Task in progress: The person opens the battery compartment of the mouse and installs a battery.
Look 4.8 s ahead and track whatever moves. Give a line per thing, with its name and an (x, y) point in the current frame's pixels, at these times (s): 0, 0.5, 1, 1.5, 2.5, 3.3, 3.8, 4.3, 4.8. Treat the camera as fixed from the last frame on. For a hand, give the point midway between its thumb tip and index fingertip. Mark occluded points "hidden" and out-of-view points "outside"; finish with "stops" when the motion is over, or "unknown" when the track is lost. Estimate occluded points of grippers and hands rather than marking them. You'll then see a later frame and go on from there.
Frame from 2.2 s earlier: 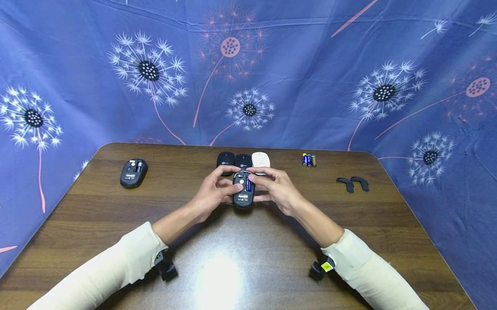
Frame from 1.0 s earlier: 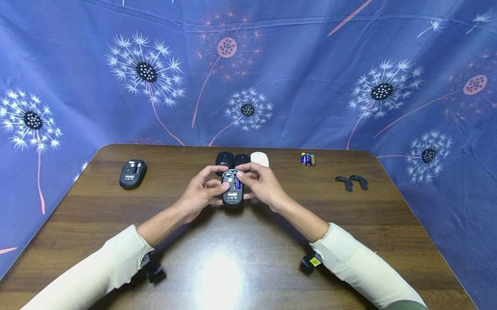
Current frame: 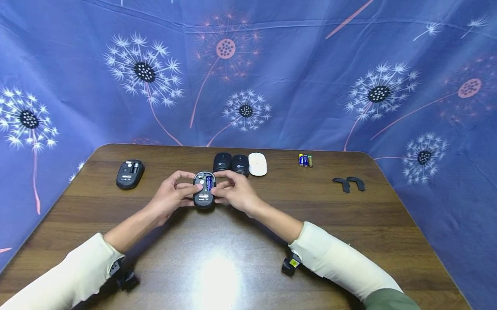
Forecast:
black mouse with blue battery: (204, 189) (191, 192) (183, 190) (176, 185) (158, 176) (151, 174) stops
left hand: (201, 183) (190, 184) (182, 182) (175, 176) (152, 168) (142, 164) (141, 165) (144, 164) (163, 163)
right hand: (215, 185) (204, 191) (195, 189) (189, 185) (168, 175) (162, 168) (167, 169) (179, 171) (195, 175)

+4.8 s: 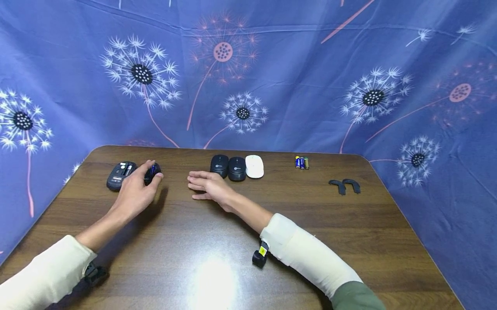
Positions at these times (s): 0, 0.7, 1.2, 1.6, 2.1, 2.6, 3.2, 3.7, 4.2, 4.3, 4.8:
white mouse: (254, 166) (254, 166) (254, 166) (254, 166) (254, 166) (254, 166) (254, 167) (254, 166) (258, 171) (259, 173) (260, 178)
left hand: (160, 165) (191, 168) (216, 170) (226, 175) (235, 172) (246, 173) (256, 175) (257, 175) (259, 181) (259, 182) (261, 188)
right hand: (192, 177) (214, 176) (225, 183) (230, 183) (242, 179) (256, 174) (259, 172) (261, 173) (266, 179) (266, 180) (266, 186)

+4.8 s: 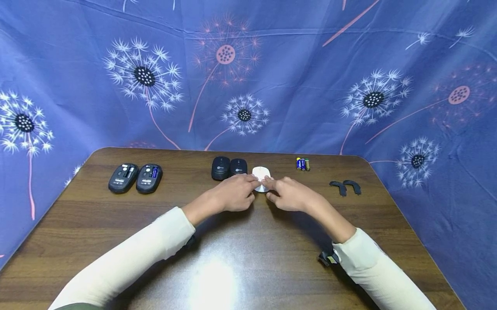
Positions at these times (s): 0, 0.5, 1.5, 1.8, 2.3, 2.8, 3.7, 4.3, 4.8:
white mouse: (262, 179) (261, 185) (260, 192) (260, 192) (259, 191) (258, 184) (254, 194) (250, 199) (250, 200)
right hand: (268, 188) (268, 195) (273, 195) (271, 196) (271, 196) (269, 188) (264, 191) (260, 190) (257, 193)

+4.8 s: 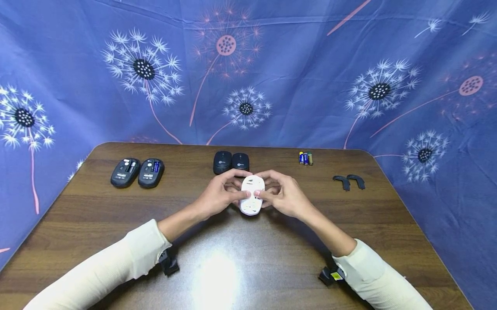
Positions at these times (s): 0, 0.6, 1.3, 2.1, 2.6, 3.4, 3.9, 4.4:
white battery cover: (254, 182) (256, 179) (267, 172) (286, 182) (298, 185) (316, 183) (324, 182) (325, 183)
right hand: (258, 188) (260, 185) (272, 174) (292, 182) (303, 185) (323, 183) (332, 182) (333, 182)

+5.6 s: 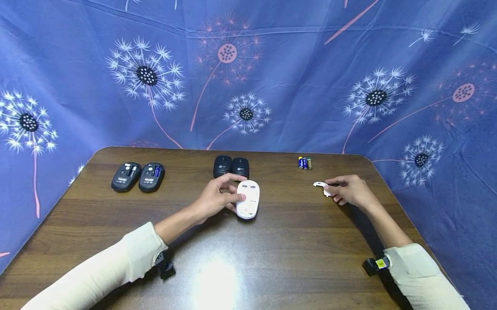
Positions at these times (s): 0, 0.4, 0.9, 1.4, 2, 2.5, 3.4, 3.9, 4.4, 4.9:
right hand: (332, 187) (331, 184) (325, 176) (320, 171) (317, 166) (317, 162) (317, 160) (319, 162) (322, 164) (323, 161)

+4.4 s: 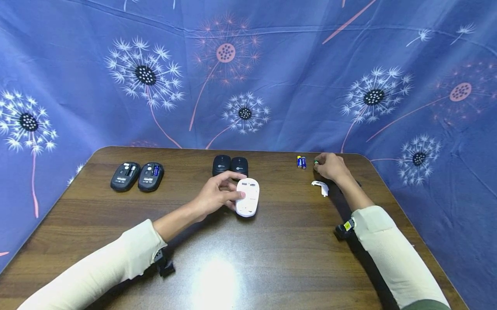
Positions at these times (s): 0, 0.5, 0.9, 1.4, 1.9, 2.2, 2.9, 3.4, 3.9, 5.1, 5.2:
green and gold battery: (316, 164) (315, 165) (314, 166) (306, 172) (295, 175) (287, 177) (269, 181) (259, 181) (252, 186) (248, 193) (248, 193)
right hand: (321, 163) (321, 160) (320, 161) (311, 167) (300, 171) (291, 174) (272, 176) (261, 178) (254, 181) stops

